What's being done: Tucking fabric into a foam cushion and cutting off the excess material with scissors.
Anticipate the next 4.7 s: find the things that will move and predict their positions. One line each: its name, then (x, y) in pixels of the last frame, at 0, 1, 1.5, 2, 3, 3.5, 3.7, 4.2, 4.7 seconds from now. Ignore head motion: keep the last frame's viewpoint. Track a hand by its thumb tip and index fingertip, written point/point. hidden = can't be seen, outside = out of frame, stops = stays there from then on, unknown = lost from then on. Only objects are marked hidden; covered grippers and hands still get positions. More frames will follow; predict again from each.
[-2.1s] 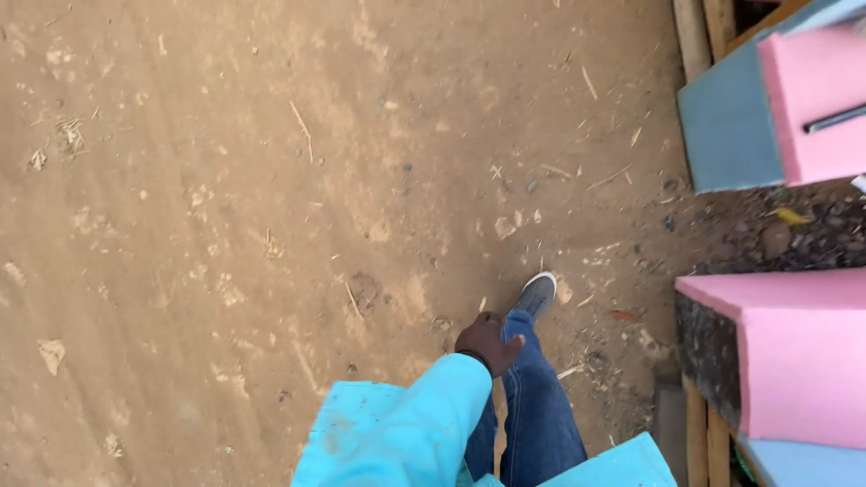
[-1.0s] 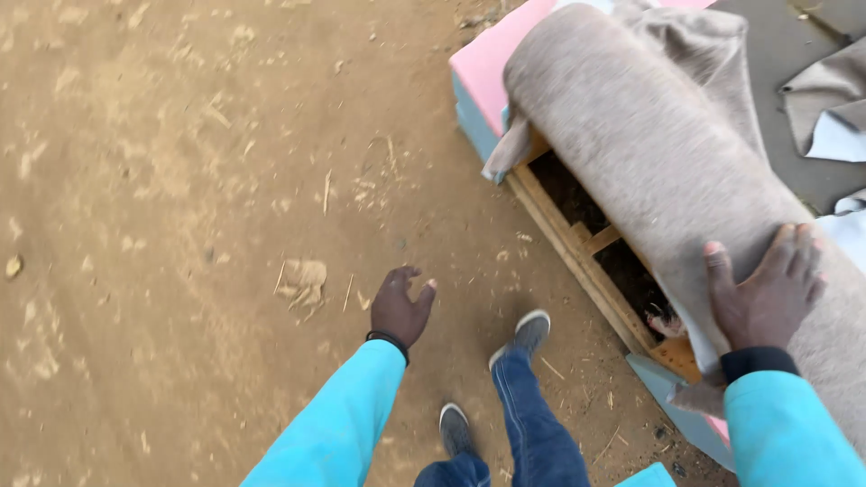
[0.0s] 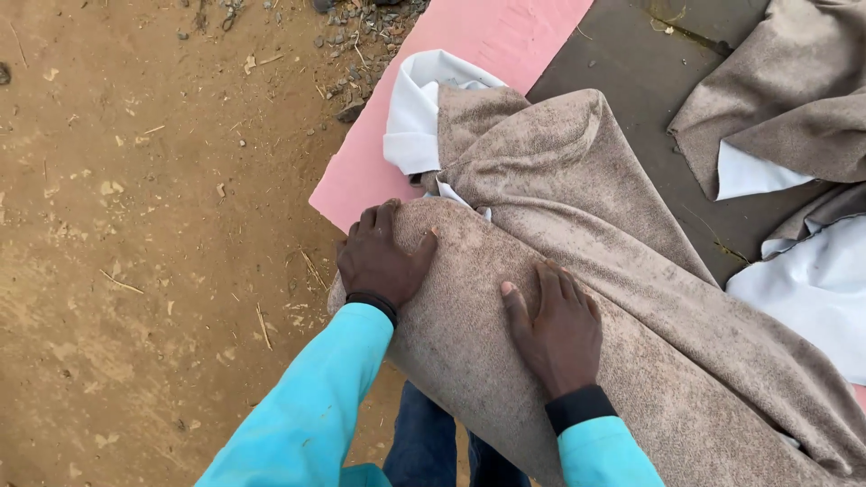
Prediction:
loose taupe upholstery cover: (622, 243) (572, 176) (589, 167) (571, 200) (561, 177) (572, 169) (560, 162) (548, 191) (553, 201)
white and taupe sewn fabric piece: (440, 108) (495, 41) (563, 79) stops
left hand: (431, 235)/(398, 207) outside (526, 49)/(501, 76) (400, 180)/(401, 186) (460, 161)/(428, 167) (501, 112)/(498, 109) (485, 115)/(480, 104) (423, 210)/(417, 216) (418, 220)/(401, 231)
right hand: (507, 286)/(539, 267) (452, 193)/(489, 183) (460, 194)/(492, 189) (466, 176)/(473, 163) (457, 208)/(473, 204) (542, 162)/(530, 181) (476, 192)/(489, 187) (442, 201)/(435, 202) (409, 185)/(420, 212)

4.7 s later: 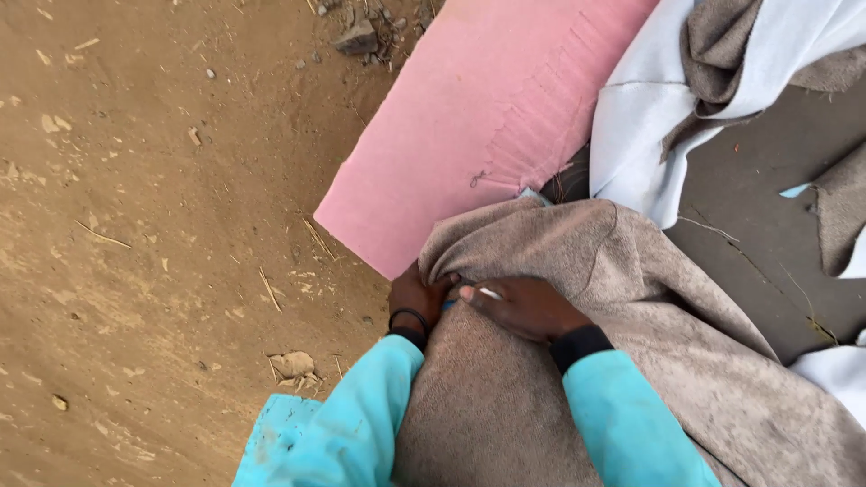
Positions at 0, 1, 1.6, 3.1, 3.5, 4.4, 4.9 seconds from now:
loose taupe upholstery cover: (656, 325) (608, 298) (646, 282) (641, 293) (615, 302) (558, 294) (579, 282)
left hand: (461, 277)/(435, 273) (456, 282)/(444, 279) (477, 239)/(468, 258) (483, 281)/(486, 267) (496, 291)/(513, 248) (513, 236)/(513, 213) (499, 271)/(499, 271)
right hand: (465, 291)/(469, 293) (468, 279)/(489, 302) (559, 290)/(581, 260) (529, 322)/(526, 322) (602, 181)/(599, 180) (519, 182)/(534, 165) (546, 193)/(541, 188)

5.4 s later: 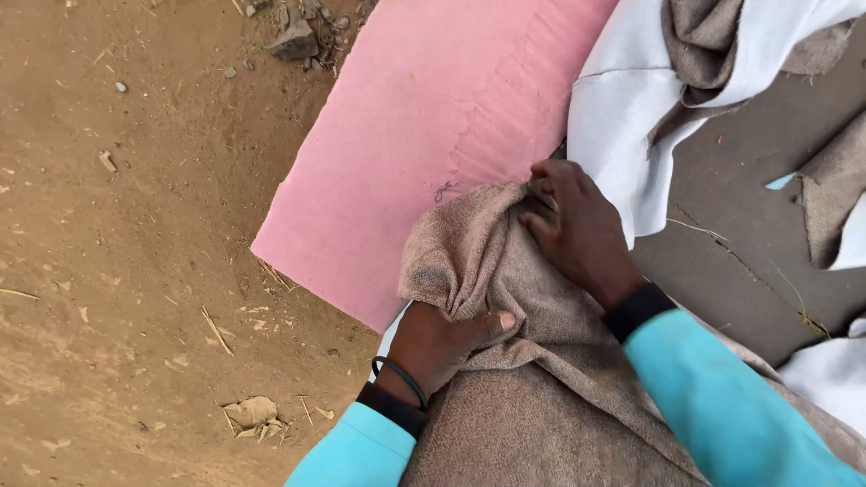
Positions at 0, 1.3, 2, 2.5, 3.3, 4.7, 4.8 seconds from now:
loose taupe upholstery cover: (568, 331) (618, 383) (596, 389) (621, 369) (715, 388) (717, 350) (717, 350)
left hand: (510, 315)/(480, 287) (616, 282)/(598, 266) (654, 302)/(599, 266) (608, 289)/(567, 244) (555, 286)/(548, 246) outside outside/(457, 486)
right hand: (524, 221)/(532, 178) (627, 295)/(619, 275) (659, 345)/(652, 324) (806, 270)/(822, 283) (628, 255)/(608, 251) outside outside

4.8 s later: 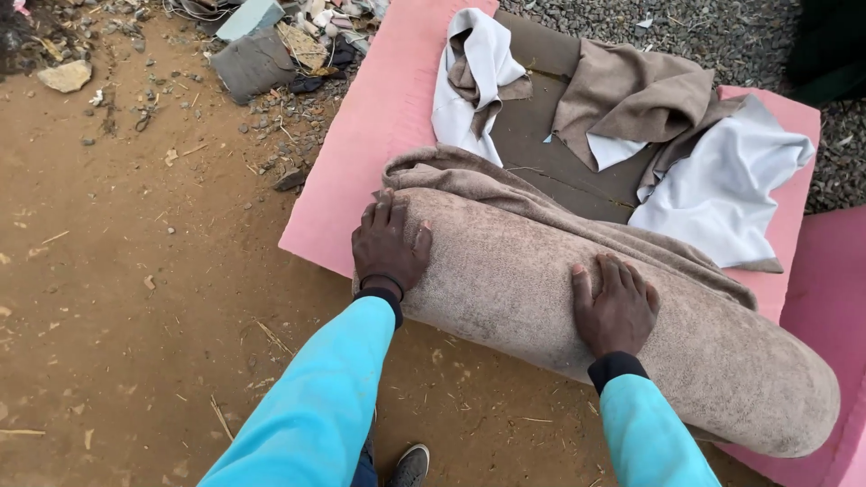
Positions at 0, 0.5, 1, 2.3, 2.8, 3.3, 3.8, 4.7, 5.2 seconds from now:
loose taupe upholstery cover: (558, 214) (558, 214) (558, 214) (558, 214) (558, 214) (558, 214) (571, 235) (570, 238) (644, 265)
left hand: (423, 228)/(403, 204) (423, 229)/(404, 205) (425, 228)/(407, 202) (423, 228)/(407, 203) (424, 227)/(409, 202) (424, 227)/(417, 199) (562, 207)/(542, 206) (679, 292)/(666, 279) (733, 276)/(711, 277)
right hand: (576, 265)/(599, 258) (580, 263)/(599, 258) (578, 265)/(599, 258) (576, 265)/(599, 258) (579, 266)/(601, 257) (587, 266)/(612, 252) (681, 267)/(676, 261) (715, 304)/(705, 305) (777, 293)/(767, 292)

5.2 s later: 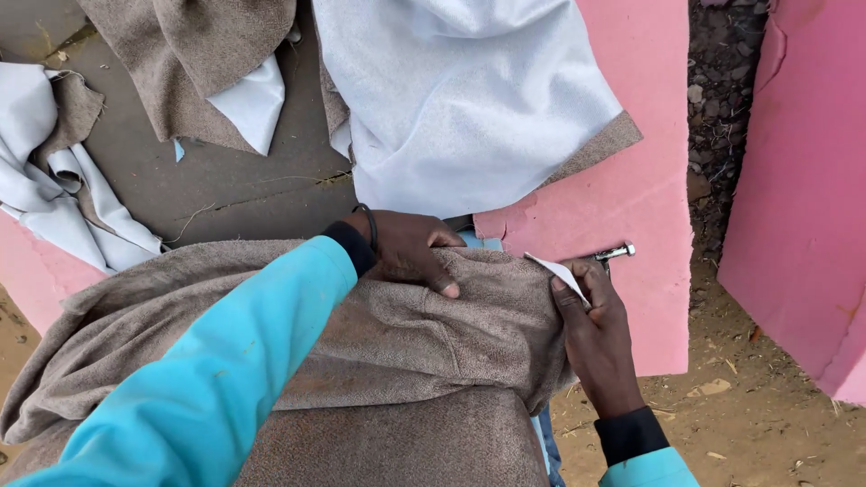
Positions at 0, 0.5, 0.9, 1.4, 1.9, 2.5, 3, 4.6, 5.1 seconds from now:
loose taupe upholstery cover: (345, 331) (293, 304) (297, 309) (292, 305) (342, 318) (317, 301) (290, 295) hidden hidden
left hand: (462, 298)/(464, 274) (519, 240)/(510, 201) (513, 241)/(502, 211) (491, 233)/(492, 203) (409, 225)/(420, 199) (497, 302)/(479, 261) (511, 245)/(483, 232) outside outside
right hand: (558, 280)/(548, 275) (526, 272)/(540, 275) (547, 270)/(558, 277) (546, 266)/(559, 275) (551, 278)/(558, 275) (542, 267)/(557, 277) (493, 326)/(541, 284) unknown

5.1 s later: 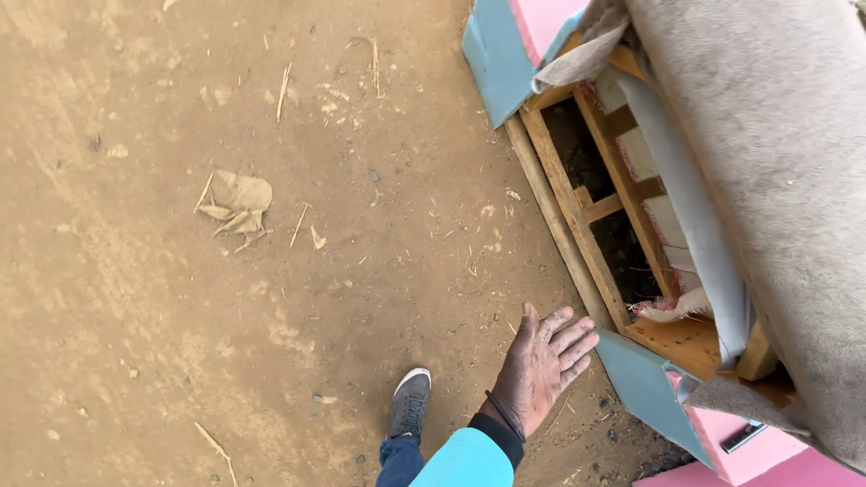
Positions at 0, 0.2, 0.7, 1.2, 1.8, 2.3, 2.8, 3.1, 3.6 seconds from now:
loose taupe upholstery cover: hidden hidden (811, 147) (811, 147) (826, 163) (775, 150) (761, 157) (713, 185) (826, 134)
left hand: (522, 306)/(571, 308) (560, 294)/(602, 299) outside outside/(827, 110) (828, 145)/(784, 119) (733, 97)/(716, 93) (710, 108)/(694, 92) (707, 123)/(688, 117) (856, 180)/(826, 184)

